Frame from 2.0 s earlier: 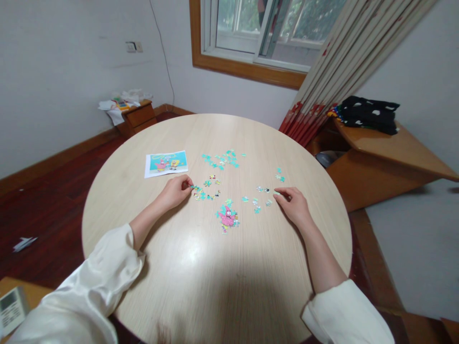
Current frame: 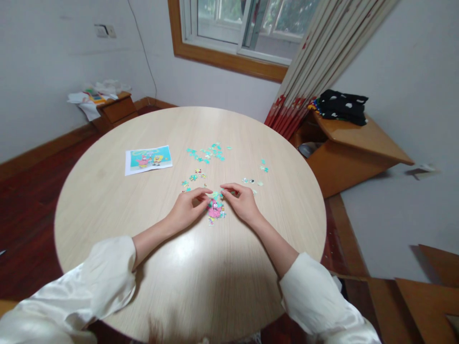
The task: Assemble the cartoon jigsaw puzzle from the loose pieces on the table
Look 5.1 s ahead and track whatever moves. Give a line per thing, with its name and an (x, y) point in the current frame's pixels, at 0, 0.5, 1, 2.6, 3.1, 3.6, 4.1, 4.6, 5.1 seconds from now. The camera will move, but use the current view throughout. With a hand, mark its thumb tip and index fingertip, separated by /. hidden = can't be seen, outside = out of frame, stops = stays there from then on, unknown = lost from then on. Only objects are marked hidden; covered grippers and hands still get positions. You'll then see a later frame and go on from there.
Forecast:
left hand: (210, 201)/(214, 196) (211, 216)/(223, 215) (212, 214)/(221, 213) unknown
right hand: (221, 192)/(218, 189) (219, 195)/(216, 197) (221, 191)/(219, 192) (254, 185)/(248, 186) (261, 185)/(254, 187) (243, 193)/(231, 193) (240, 194)/(229, 195) (255, 186)/(247, 187) (250, 187)/(243, 187)

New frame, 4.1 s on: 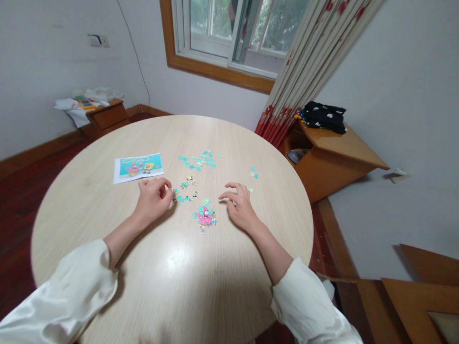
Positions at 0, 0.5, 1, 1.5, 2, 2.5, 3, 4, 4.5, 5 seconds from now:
turquoise puzzle piece: (233, 207) (233, 207) (233, 207) (234, 208) (220, 213) (219, 213) (222, 212) (234, 209) stops
left hand: (171, 191)/(172, 193) (210, 233)/(219, 213) (213, 238)/(216, 218) (213, 237)/(215, 218) (212, 236)/(215, 217) (210, 230)/(213, 218) (209, 230)/(213, 219) (207, 227)/(214, 219) stops
right hand: (231, 200)/(220, 202) (245, 193)/(237, 193) (240, 193)/(234, 194) (233, 210)/(236, 204) (220, 216)/(217, 212) (218, 218)/(216, 213) (223, 216)/(219, 212) (236, 210)/(227, 209) (225, 215)/(213, 216) (224, 218)/(209, 217)

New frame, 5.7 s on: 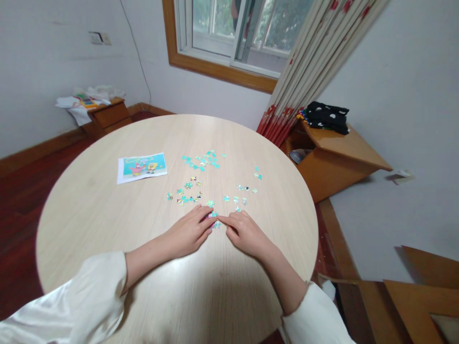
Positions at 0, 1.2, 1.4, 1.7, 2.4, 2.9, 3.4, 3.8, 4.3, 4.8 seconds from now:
right hand: (229, 226)/(215, 219) (234, 225)/(219, 219) (242, 219)/(232, 220) (257, 210)/(247, 209) (256, 196)/(250, 187) stops

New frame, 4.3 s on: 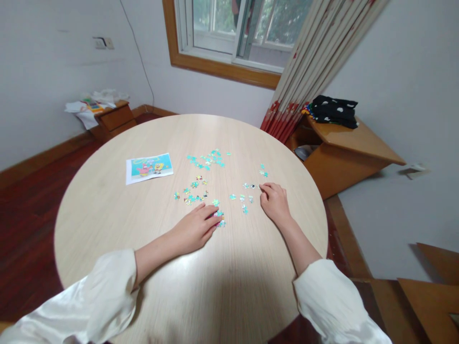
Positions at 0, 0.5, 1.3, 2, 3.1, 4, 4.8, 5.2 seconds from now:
turquoise and yellow puzzle piece: (194, 184) (194, 184) (194, 184) (194, 184) hidden (201, 185) (224, 217) (224, 218)
right hand: (265, 193)/(258, 188) (264, 193)/(258, 187) (264, 193)/(258, 188) (265, 193)/(258, 188) (185, 193)/(187, 189) (204, 184)/(202, 187) (230, 222)/(223, 221) (228, 225)/(223, 225)

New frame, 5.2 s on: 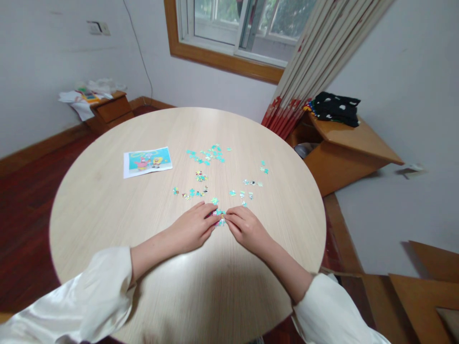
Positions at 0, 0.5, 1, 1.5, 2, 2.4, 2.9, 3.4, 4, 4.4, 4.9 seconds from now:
pale blue and white puzzle piece: (250, 195) (250, 195) hidden hidden hidden hidden (253, 195) (251, 195) (240, 200) (222, 205) (222, 206)
right hand: (227, 220)/(222, 221) (240, 211)/(230, 208) (253, 200)/(246, 200) (251, 200)/(244, 200) (253, 202)/(244, 201) (253, 202)/(244, 201) (259, 198)/(250, 196) (253, 196)/(249, 195) (237, 202)/(240, 200) (221, 207)/(223, 208) (224, 207)/(223, 208)

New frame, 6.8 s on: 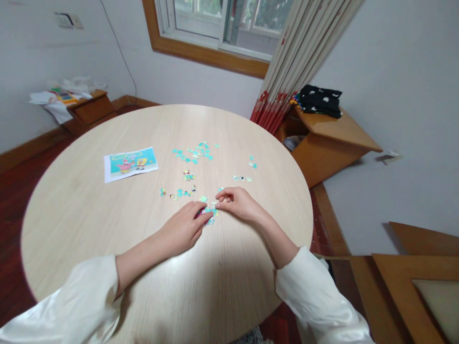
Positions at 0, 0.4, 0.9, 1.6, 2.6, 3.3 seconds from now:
pale blue and white puzzle piece: (214, 204) (213, 203) (213, 203) (245, 186) hidden (247, 189)
turquoise and white puzzle piece: (231, 190) (231, 190) (231, 190) (231, 190) (233, 189) (213, 203)
right hand: (216, 204)/(215, 200) (213, 205)/(212, 204) (214, 201)/(211, 205) (248, 185)/(243, 187) (233, 185)/(231, 185) (212, 202)/(208, 205)

